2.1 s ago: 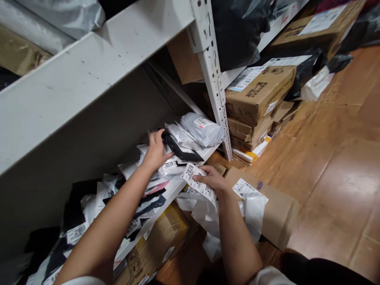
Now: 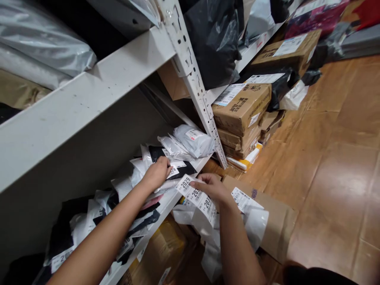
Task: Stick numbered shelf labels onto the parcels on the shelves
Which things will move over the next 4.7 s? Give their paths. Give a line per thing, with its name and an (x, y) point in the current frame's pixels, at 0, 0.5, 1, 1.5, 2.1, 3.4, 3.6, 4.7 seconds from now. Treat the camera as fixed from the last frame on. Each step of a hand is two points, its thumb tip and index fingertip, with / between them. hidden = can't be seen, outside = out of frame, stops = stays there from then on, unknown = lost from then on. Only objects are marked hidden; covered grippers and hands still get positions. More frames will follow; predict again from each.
long white label strip: (208, 212) (197, 194) (188, 191) (190, 185) (193, 185) (214, 187) (212, 194) (206, 194)
number label 2029: (185, 184) (184, 161) (174, 151) (180, 149) (178, 148) (181, 148) hidden hidden
number label 2030: (195, 193) (185, 172) (177, 161) (182, 159) (182, 157) (191, 162) (191, 168) (192, 159)
number label 2031: (206, 203) (186, 183) (178, 170) (185, 170) (187, 168) (198, 169) (198, 174) (196, 170)
number label 2009: hidden (186, 191) (179, 181) (186, 179) (191, 175) hidden hidden hidden
left hand: (172, 166)/(168, 162) (173, 155)/(175, 154) (174, 149)/(175, 149) (179, 149)/(177, 151) (180, 148)/(176, 149) (185, 151)/(184, 146) (182, 150)/(187, 152) (179, 151)/(188, 155)
right hand: (189, 183)/(197, 188) (185, 163)/(183, 161) (177, 153)/(179, 155) (184, 151)/(184, 157) (183, 149)/(185, 158) (197, 169)/(196, 165) (194, 169)/(194, 170) (195, 158)/(197, 164)

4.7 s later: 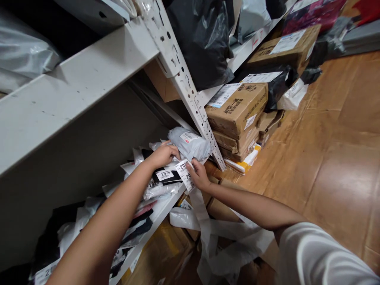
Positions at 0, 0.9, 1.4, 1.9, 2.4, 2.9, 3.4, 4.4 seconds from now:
long white label strip: (198, 204) (187, 210) (204, 208) (213, 220) (225, 195) (207, 188) (211, 187) (217, 192)
number label 2030: (183, 166) (181, 162) (180, 159) (180, 157) hidden hidden hidden hidden
number label 2031: (188, 177) (185, 171) (185, 165) (189, 178) (201, 146) (196, 146) (195, 149) (195, 149)
number label 2009: hidden hidden hidden (205, 186) (210, 156) (205, 157) (200, 158) (202, 156)
left hand: (171, 157)/(180, 160) (181, 155)/(180, 155) (181, 155)/(181, 156) (178, 154)/(178, 141) (189, 160)/(190, 156) (188, 154)/(187, 153) (190, 147)/(189, 150) (190, 147)/(190, 151)
right hand: (187, 165)/(190, 170) (182, 159)/(183, 163) (185, 163)/(190, 169) (191, 184)/(192, 181) (201, 148)/(199, 145) (199, 145)/(201, 152) (198, 147)/(204, 156) (204, 155)/(214, 162)

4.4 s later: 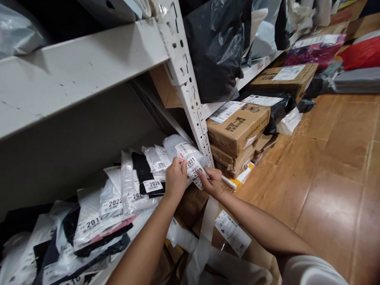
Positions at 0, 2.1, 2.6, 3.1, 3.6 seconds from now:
long white label strip: (209, 218) outside outside outside outside
number label 2009: (197, 173) hidden (117, 251) (168, 274) outside
right hand: (200, 172)/(209, 181) (208, 282)/(195, 258) (199, 274)/(188, 265) (190, 266)/(189, 262) outside

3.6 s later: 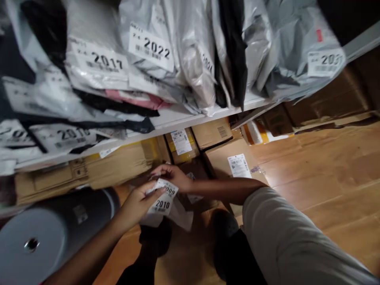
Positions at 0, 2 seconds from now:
number label 2009: (167, 189) (237, 242)
right hand: (153, 183)/(153, 177) (238, 243)/(242, 239)

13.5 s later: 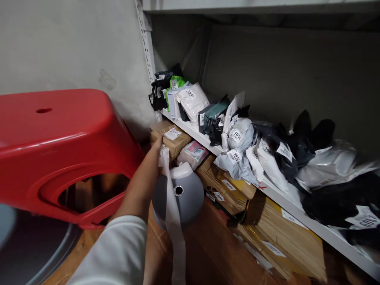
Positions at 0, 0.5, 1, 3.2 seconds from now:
long white label strip: hidden hidden (259, 271) outside

